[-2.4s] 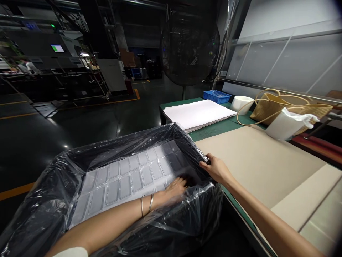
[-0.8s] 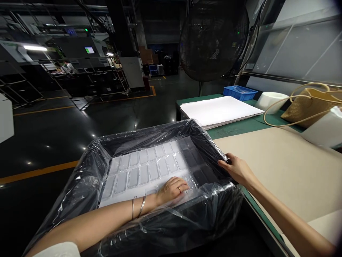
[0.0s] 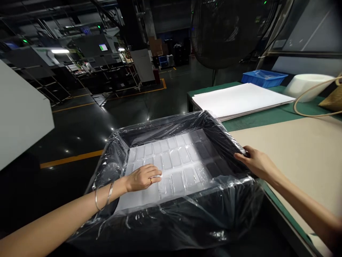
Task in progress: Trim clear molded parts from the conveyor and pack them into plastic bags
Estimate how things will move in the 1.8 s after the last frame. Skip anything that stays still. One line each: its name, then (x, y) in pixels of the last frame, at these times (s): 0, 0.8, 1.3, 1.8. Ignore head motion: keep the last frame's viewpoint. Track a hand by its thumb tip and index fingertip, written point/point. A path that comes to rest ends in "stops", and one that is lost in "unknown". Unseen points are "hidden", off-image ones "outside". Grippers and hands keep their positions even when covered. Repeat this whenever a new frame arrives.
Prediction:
left hand: (157, 180)/(160, 181) (152, 200)/(160, 192) (159, 192)/(174, 190) (188, 190)/(200, 182)

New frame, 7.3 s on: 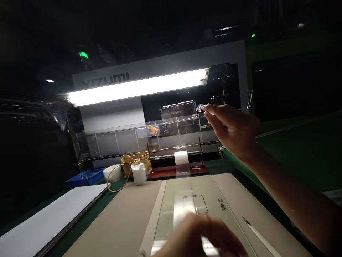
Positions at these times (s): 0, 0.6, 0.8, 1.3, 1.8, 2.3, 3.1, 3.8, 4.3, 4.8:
clear molded plastic part: (178, 114) (181, 112) (178, 116) (153, 181) outside outside outside outside outside outside
clear molded plastic part with sprue: (243, 102) (250, 98) (236, 105) (136, 169) hidden hidden hidden hidden outside (146, 253)
slim trimming knife: (263, 238) (263, 238) (263, 238) (263, 238) (252, 230) outside outside outside outside outside
left hand: outside/(243, 256) (182, 127)/(178, 96) (178, 124)/(182, 103) (162, 184)/(156, 172) outside outside outside outside outside outside
right hand: (207, 116)/(199, 113) (206, 117)/(201, 113) (207, 127)/(203, 116) (247, 224)/(247, 218) (239, 224)/(238, 230) outside outside outside outside outside

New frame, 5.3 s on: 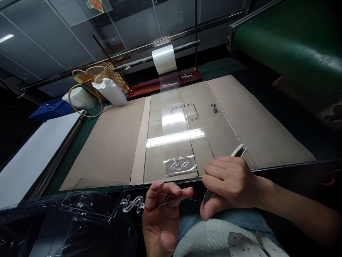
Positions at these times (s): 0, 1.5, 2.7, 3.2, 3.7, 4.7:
clear molded plastic part with sprue: (94, 198) hidden hidden hidden outside hidden
slim trimming knife: (226, 170) (236, 150) (236, 136) stops
red air blow gun: hidden (333, 177) (333, 177) (333, 177) (230, 237) hidden
right hand: (199, 222)/(218, 191) (220, 198)/(236, 167) (211, 146)/(216, 140) (289, 167)/(279, 167) (234, 239)/(228, 228) unknown

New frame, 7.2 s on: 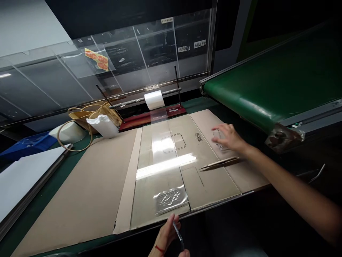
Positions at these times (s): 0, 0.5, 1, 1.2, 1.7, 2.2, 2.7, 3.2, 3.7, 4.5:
clear molded plastic part: hidden (189, 247) outside outside outside (193, 231) (178, 193) (167, 198) (166, 195) (166, 195)
slim trimming knife: (221, 163) (217, 209) (217, 227) (218, 230) (217, 233) (220, 224) (210, 185) (194, 184) (198, 187) (228, 185)
clear protective film strip: (165, 153) (165, 153) (165, 153) (165, 153) (165, 153) (165, 153) (164, 158) (164, 160) (161, 159) (159, 164)
right hand: (210, 142)/(209, 137) (204, 250)/(199, 220) outside/(213, 250) outside/(213, 253) outside/(214, 250) (205, 244)/(196, 217) (186, 198)/(180, 183) (175, 199)/(169, 188) (181, 196)/(176, 199) (214, 189)/(207, 192)

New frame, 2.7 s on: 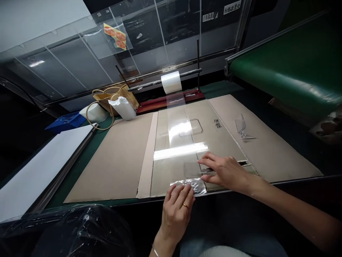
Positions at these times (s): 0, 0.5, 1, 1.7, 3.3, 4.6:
clear molded plastic part: (197, 170) (184, 174) (183, 171) (183, 171) hidden (138, 188)
clear molded plastic part with sprue: (241, 126) (241, 126) (241, 126) (241, 126) (239, 124) (214, 220)
slim trimming knife: (229, 167) (211, 165) (215, 168) (249, 170) (268, 142) (243, 218)
clear protective film strip: (181, 139) (181, 140) (179, 139) (178, 142) (183, 128) (183, 128)
left hand: (191, 196)/(197, 189) (185, 202)/(195, 191) (183, 204)/(194, 192) (182, 209)/(192, 196) unknown
right hand: (203, 176)/(197, 163) (191, 175)/(185, 166) (198, 174)/(192, 176) (233, 172)/(224, 174) (241, 134)/(245, 132) (224, 219)/(239, 230)

